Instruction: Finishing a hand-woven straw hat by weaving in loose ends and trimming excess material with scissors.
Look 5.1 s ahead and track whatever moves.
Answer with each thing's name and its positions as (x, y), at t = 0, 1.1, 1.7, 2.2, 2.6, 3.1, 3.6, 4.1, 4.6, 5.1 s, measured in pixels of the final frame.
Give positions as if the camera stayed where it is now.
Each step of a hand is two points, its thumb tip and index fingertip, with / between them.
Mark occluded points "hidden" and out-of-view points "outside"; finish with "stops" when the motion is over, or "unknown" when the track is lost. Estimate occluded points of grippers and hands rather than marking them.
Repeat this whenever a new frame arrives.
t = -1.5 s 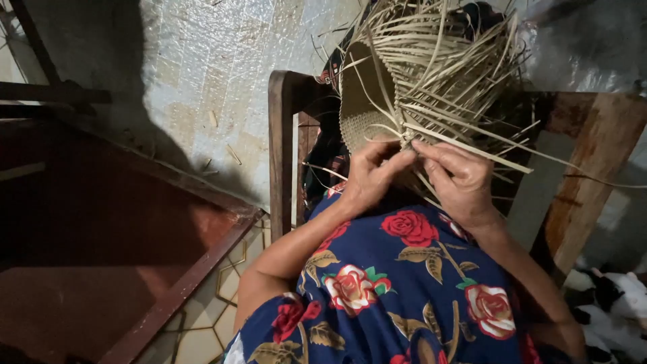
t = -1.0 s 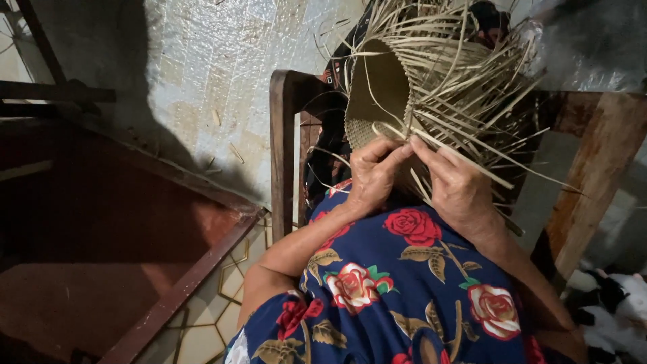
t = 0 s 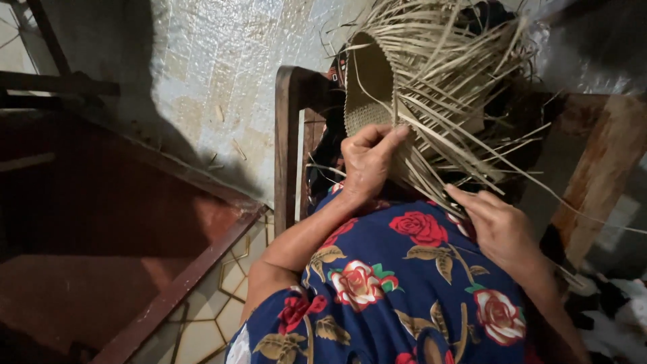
left hand: (404, 129)/(401, 137) (404, 133)/(402, 149) (407, 139)/(406, 153) (407, 142)/(405, 154) (411, 139)/(405, 154) (398, 142)/(393, 136) (402, 161)/(409, 159) (412, 150)/(409, 142) (411, 149)/(410, 146) (411, 150)/(400, 136)
right hand: (468, 208)/(448, 186) (438, 167)/(420, 152) (439, 167)/(420, 154) (432, 167)/(420, 151) (429, 166)/(420, 154) (431, 159)/(425, 150) (432, 173)/(428, 152) (425, 161)/(420, 153) (423, 163)/(417, 157) (424, 160)/(415, 152)

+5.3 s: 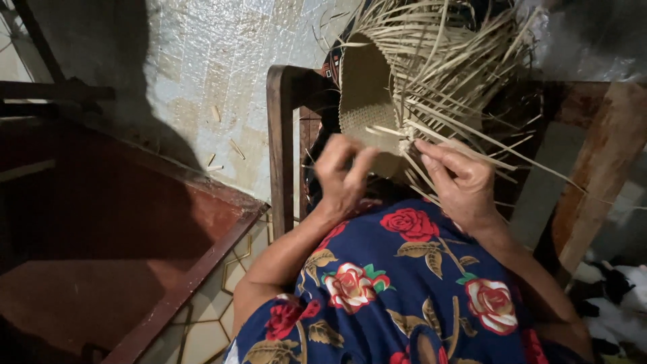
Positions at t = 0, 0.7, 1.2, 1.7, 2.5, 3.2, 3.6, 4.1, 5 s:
left hand: (375, 146)/(365, 156) (401, 135)/(392, 140) (402, 132)/(393, 146) (407, 128)/(399, 123) (411, 122)/(402, 120) (398, 113)/(402, 124) (399, 116)/(402, 126) (399, 119)/(401, 129) (407, 133)/(402, 145)
right hand: (423, 153)/(412, 141) (445, 176)/(414, 156) (503, 205)/(499, 193) (422, 159)/(407, 142) (423, 163)/(411, 151) (420, 150)/(408, 138) (423, 153)/(409, 142) (429, 158)/(408, 143) (424, 159)/(415, 143)

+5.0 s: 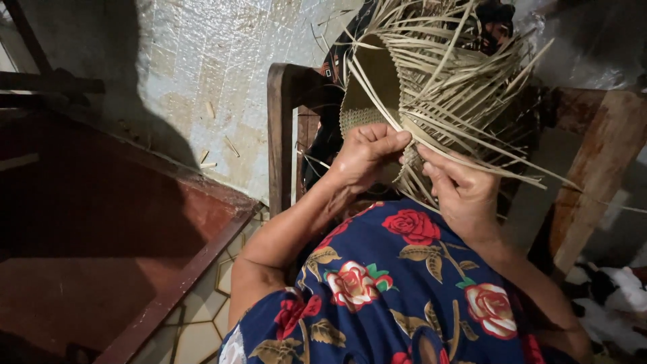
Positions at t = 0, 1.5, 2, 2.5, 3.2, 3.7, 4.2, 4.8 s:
left hand: (409, 137)/(404, 148) (391, 141)/(385, 128) (397, 159)/(401, 150) (394, 183)/(403, 179) (408, 150)/(400, 146) (408, 149)/(403, 143) (413, 146)/(408, 144) (425, 143)/(406, 130)

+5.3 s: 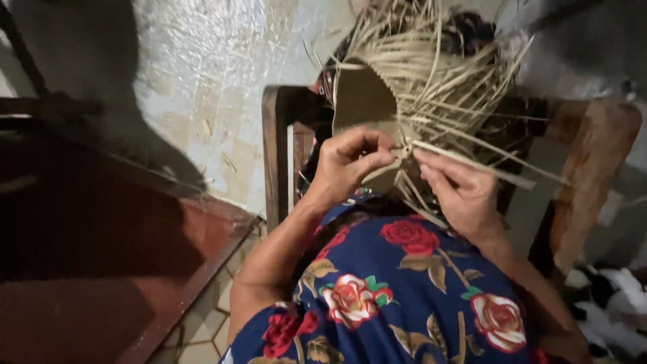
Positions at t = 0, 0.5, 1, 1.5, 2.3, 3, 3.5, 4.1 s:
woven straw hat with loose ends: (412, 111) (401, 113) (394, 115) (396, 116) (400, 114) (396, 109) (411, 116) (400, 109)
left hand: (398, 160)/(390, 149) (388, 156)/(384, 148) (384, 159)/(382, 156) (396, 161)/(386, 152) (400, 157)/(395, 156) (387, 147)/(383, 149) (414, 171)/(401, 149) (390, 146)/(388, 158)
right hand: (420, 165)/(411, 151) (409, 170)/(401, 162) (394, 168)/(391, 166) (399, 168)/(389, 161) (411, 175)/(394, 161) (449, 220)/(425, 196) (483, 208)/(475, 179) (419, 170)/(402, 158)

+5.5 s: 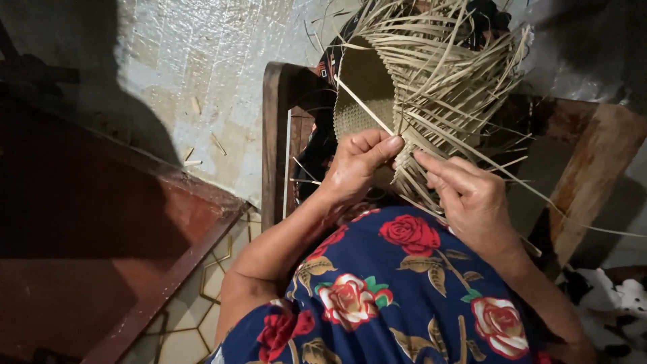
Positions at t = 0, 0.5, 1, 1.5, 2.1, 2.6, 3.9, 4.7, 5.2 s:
woven straw hat with loose ends: (410, 97) (420, 106) (426, 107) (418, 104) (418, 111) (421, 110) (416, 104) stops
left hand: (399, 140)/(400, 152) (413, 150)/(407, 164) (422, 151)/(413, 167) (413, 150)/(408, 164) (408, 175)/(415, 168) (419, 168)/(415, 163) (408, 171)/(394, 167) (403, 146)/(396, 150) (400, 146)/(400, 156)
right hand: (433, 171)/(417, 155) (436, 173)/(417, 162) (441, 177)/(433, 162) (429, 173)/(426, 161) (436, 177)/(433, 165) (428, 174)/(427, 165) (426, 168)/(419, 157) (475, 227)/(451, 198) (499, 223)/(482, 196)

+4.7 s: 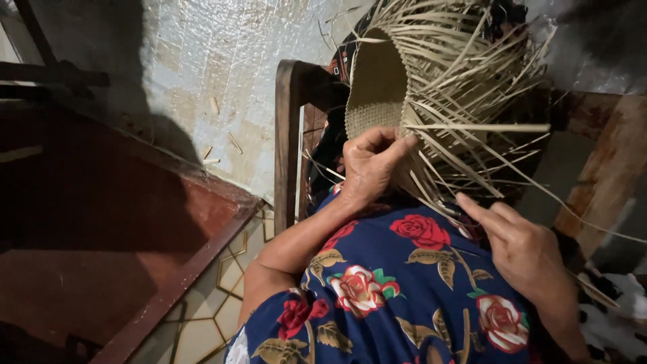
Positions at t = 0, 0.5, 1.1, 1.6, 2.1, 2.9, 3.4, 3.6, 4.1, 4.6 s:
woven straw hat with loose ends: (423, 93) (427, 94) (429, 98) (424, 95) (431, 97) (429, 96) (430, 96) (429, 95) (433, 97) (434, 99)
left hand: (412, 138)/(406, 142) (409, 138)/(410, 148) (412, 140)/(414, 143) (416, 138)/(414, 140) (425, 153)/(421, 150) (423, 135)/(414, 152) (412, 132)/(413, 148) (414, 131)/(418, 141) (415, 132)/(419, 144) (415, 134)/(416, 148)
right hand: (486, 220)/(461, 190) (511, 216)/(493, 188) (430, 171)/(441, 173) (452, 163)/(449, 170) (439, 169)/(438, 166) (442, 168)/(442, 181) (454, 165)/(439, 147) (454, 161)/(439, 145) (455, 164)/(438, 147) (454, 167)/(431, 151)

